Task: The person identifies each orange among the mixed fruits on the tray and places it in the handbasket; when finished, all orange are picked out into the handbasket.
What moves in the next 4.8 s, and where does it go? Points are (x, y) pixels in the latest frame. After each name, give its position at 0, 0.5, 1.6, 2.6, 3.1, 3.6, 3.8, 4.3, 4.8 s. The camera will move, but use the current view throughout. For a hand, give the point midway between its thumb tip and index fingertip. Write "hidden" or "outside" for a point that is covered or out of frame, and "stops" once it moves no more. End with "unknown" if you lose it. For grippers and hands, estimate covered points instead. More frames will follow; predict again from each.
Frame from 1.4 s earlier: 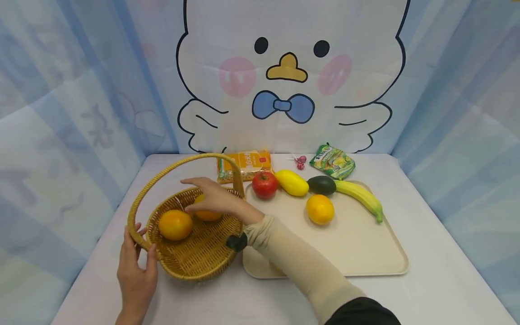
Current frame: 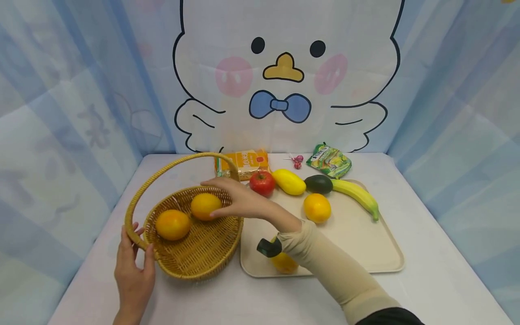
right hand: (208, 199) (222, 198) (270, 189) (308, 187) (316, 192) (317, 196) (317, 197) (315, 201) (315, 202)

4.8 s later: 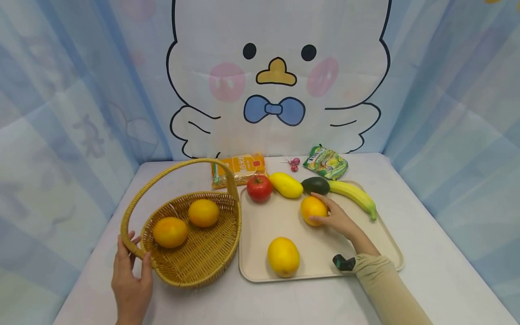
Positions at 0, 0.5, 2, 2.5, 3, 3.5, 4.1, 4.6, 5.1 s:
orange: (314, 210) (314, 211) (309, 201) (304, 198) (298, 198) (292, 199) (283, 200) (273, 199) (259, 203)
right hand: (312, 204) (311, 204) (307, 194) (302, 192) (297, 192) (291, 193) (281, 194) (272, 195) (257, 198)

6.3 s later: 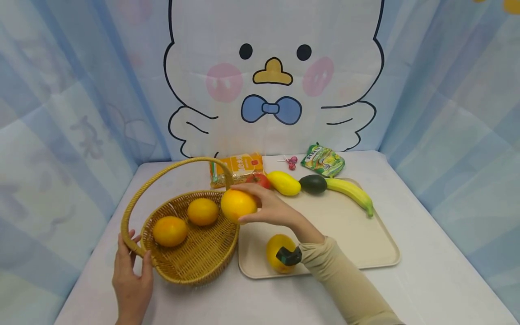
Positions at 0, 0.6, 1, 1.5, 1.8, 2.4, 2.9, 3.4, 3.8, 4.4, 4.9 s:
orange: (238, 206) (234, 208) (226, 211) (219, 214) (214, 216) (207, 217) (201, 222) (195, 228) (189, 236) (186, 240) (183, 241)
right hand: (236, 203) (231, 205) (223, 207) (216, 211) (211, 212) (204, 215) (197, 219) (191, 227) (186, 235) (182, 238) (179, 240)

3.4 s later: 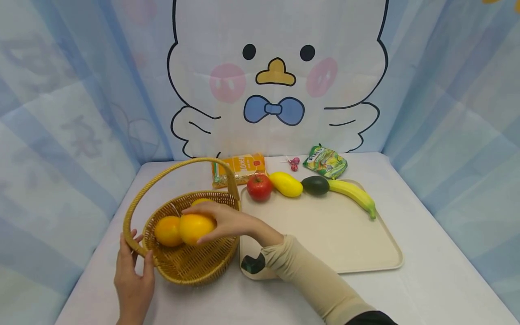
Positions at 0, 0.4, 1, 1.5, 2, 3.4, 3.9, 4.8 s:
orange: (197, 228) (191, 236) (187, 240) (184, 241) (180, 245) (184, 264) (190, 265) (192, 262)
right hand: (193, 227) (188, 235) (183, 238) (181, 240) (178, 244) (179, 263) (181, 263) (198, 232)

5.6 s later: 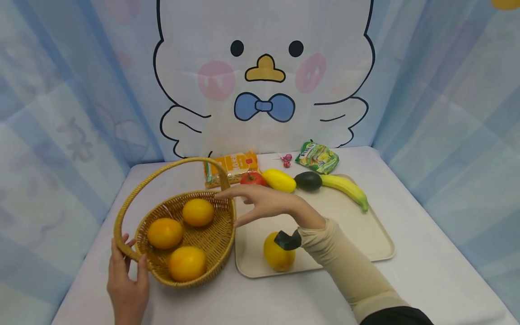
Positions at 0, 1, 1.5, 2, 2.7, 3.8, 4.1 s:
yellowish orange: (279, 252) (279, 252) (279, 252) (276, 251) (278, 252) (280, 232) (280, 231)
right hand: (228, 210) (268, 221) (271, 237) (271, 248) (275, 251) (278, 232) (278, 231)

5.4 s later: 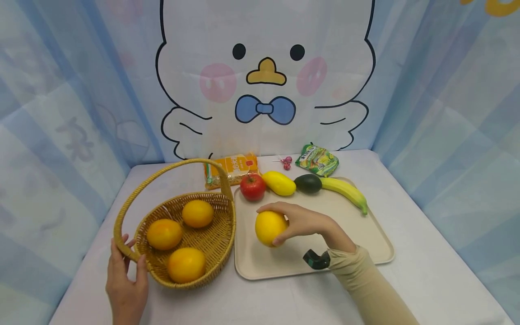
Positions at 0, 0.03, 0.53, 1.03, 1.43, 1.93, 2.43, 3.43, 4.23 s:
yellowish orange: (271, 227) (271, 227) (262, 224) (253, 222) (243, 220) (232, 219) (226, 221) (214, 226) (206, 228)
right hand: (267, 226) (266, 225) (257, 222) (249, 220) (240, 219) (228, 218) (222, 220) (210, 225) (203, 228)

